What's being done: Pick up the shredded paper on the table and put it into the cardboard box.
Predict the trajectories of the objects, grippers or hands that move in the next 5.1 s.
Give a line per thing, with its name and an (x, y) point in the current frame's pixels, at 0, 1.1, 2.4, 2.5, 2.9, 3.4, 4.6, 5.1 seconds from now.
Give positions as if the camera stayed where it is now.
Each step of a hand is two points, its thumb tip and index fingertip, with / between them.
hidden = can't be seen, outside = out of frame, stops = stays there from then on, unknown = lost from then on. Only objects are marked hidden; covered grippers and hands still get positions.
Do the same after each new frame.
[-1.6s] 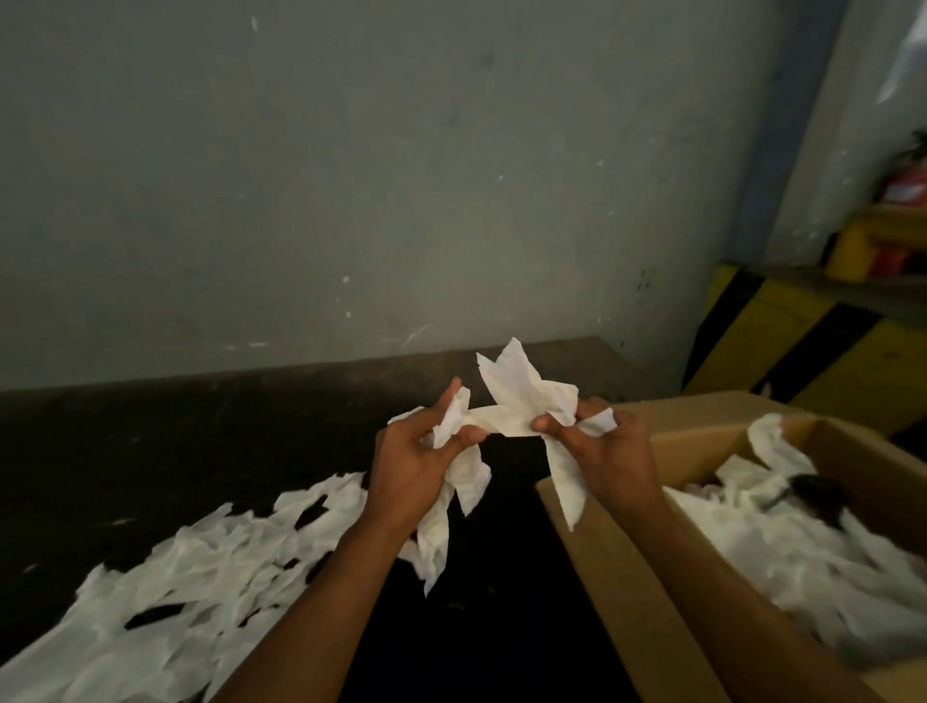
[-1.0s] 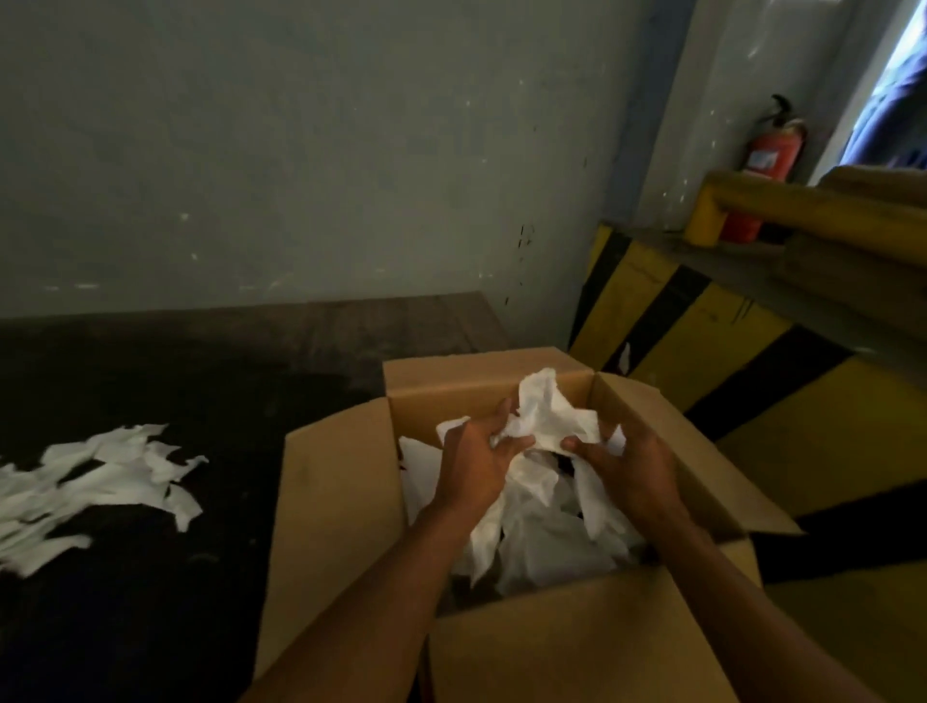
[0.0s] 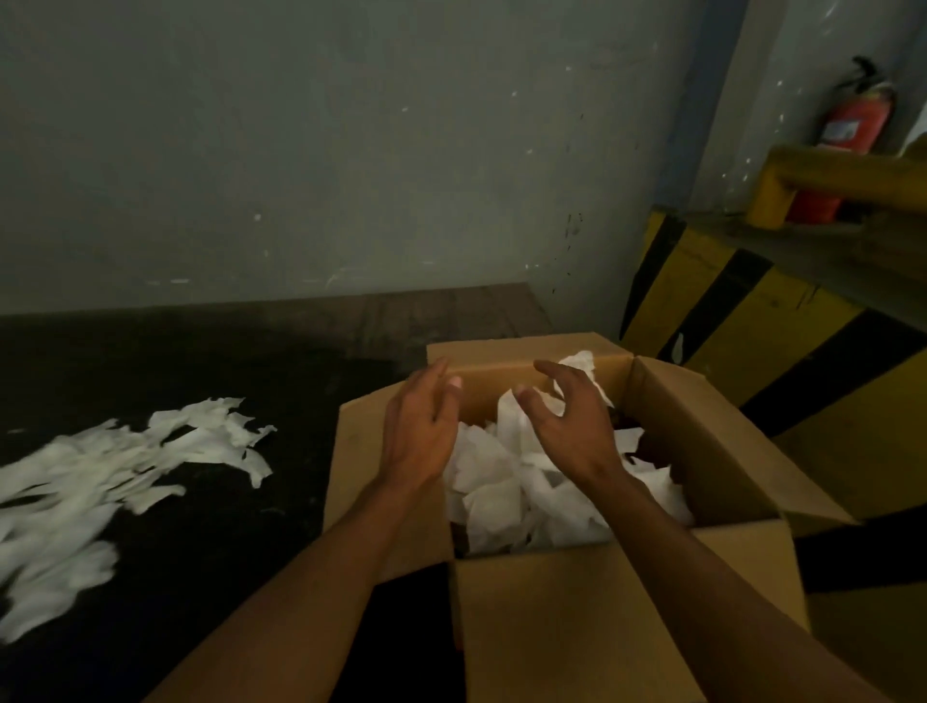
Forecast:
bunch of shredded white paper: hidden (17, 598) (17, 598) (17, 598) (20, 579) (29, 580) (4, 547) (361, 423)
left hand: (453, 375)/(440, 350) outside outside outside outside outside outside (288, 430)/(286, 355)
right hand: (518, 383)/(535, 359) outside outside/(3, 543) outside/(6, 543) outside/(28, 561) (26, 590)/(53, 578) (55, 528)/(59, 469) (390, 401)/(442, 334)

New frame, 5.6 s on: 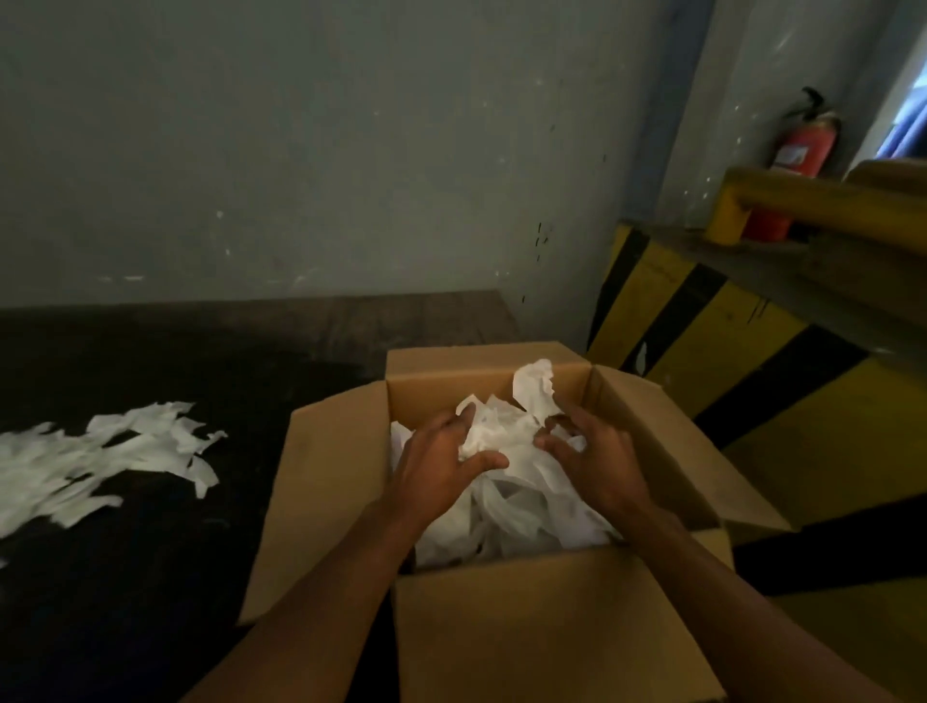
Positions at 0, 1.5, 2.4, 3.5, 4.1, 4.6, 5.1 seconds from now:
left hand: (507, 449)/(473, 398) outside outside outside outside outside outside
right hand: (539, 435)/(552, 396) outside outside outside outside outside outside

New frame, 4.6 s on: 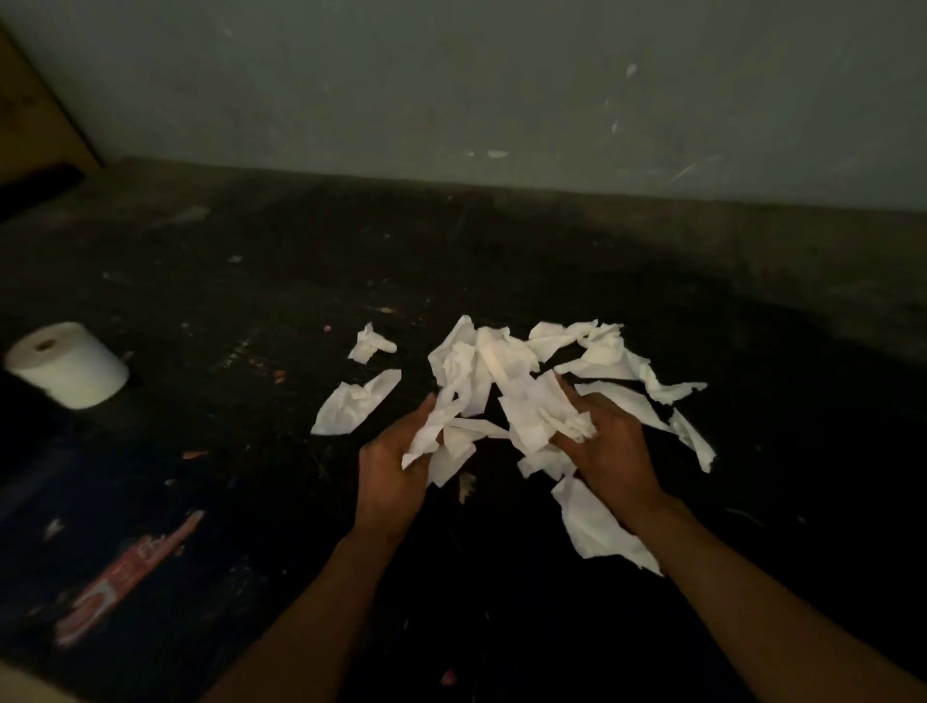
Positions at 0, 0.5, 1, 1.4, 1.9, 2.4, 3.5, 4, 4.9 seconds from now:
bunch of shredded white paper: (507, 417) (686, 379) outside hidden outside outside hidden hidden hidden
left hand: (434, 430)/(433, 396) (555, 398)/(571, 398) outside unknown
right hand: (541, 434)/(556, 372) (721, 425)/(741, 400) outside unknown

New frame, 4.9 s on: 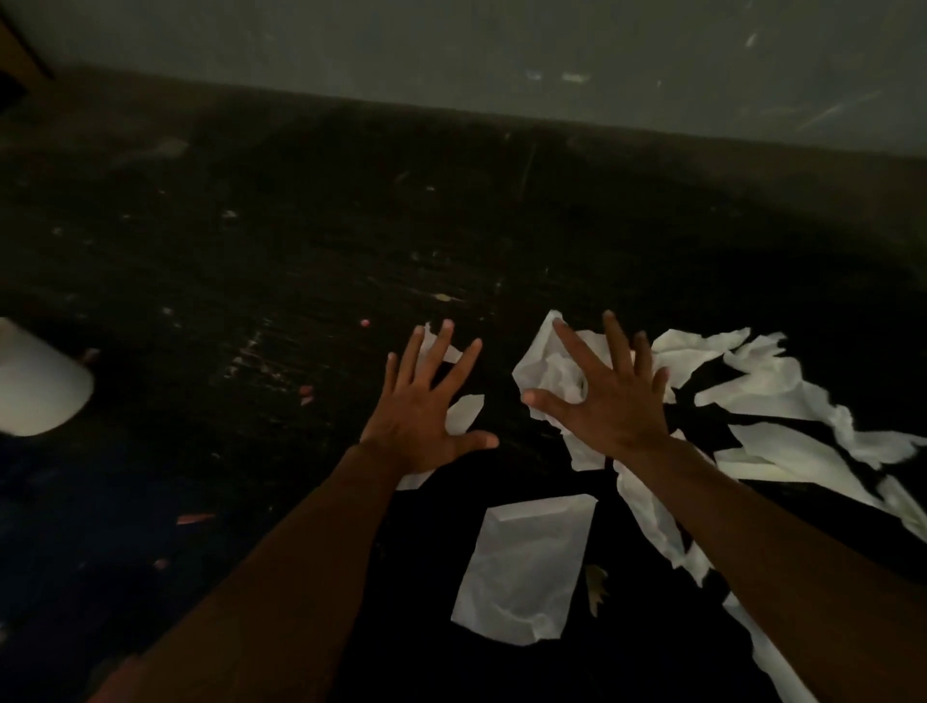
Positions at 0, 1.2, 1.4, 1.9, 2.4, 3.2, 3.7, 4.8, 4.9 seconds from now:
bunch of shredded white paper: (550, 380) (714, 394) (733, 400) (798, 496) (785, 574) hidden hidden hidden hidden
left hand: (499, 439)/(479, 336) (575, 577)/(557, 543) (631, 563)/(604, 546) (824, 680)/(773, 595) (776, 623)/(777, 575) unknown
right hand: (526, 392)/(563, 316) (733, 398)/(762, 363) (765, 408)/(788, 376) (864, 448)/(893, 413) (868, 612)/(860, 565) unknown

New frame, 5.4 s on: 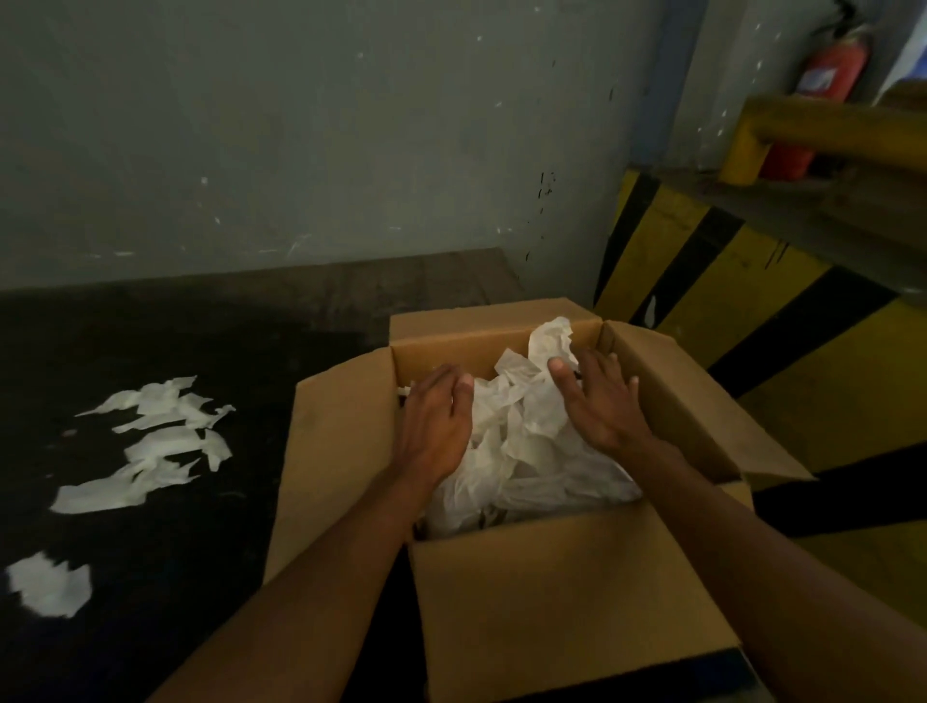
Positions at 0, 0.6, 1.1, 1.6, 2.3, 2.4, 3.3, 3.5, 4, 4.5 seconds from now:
bunch of shredded white paper: (156, 442) (156, 442) (156, 442) (156, 442) (145, 456) (144, 458) (136, 409) (134, 401) (146, 405) (142, 414)
left hand: (463, 374)/(462, 366) outside/(4, 456) (9, 620)/outside (77, 563)/(71, 560) (138, 482)/(139, 431) (135, 492)/(138, 426) (86, 416)/(83, 426) (115, 389)/(113, 376) (133, 418)/(140, 399) (123, 420)/(128, 404)
right hand: (557, 360)/(572, 343) (127, 430)/(202, 379) (65, 510)/(132, 447) (148, 460)/(191, 422) (143, 489)/(183, 405) (143, 486)/(185, 403) (188, 420)/(168, 408) (141, 411)/(140, 399) (132, 427)/(158, 414) (142, 417)/(144, 404)

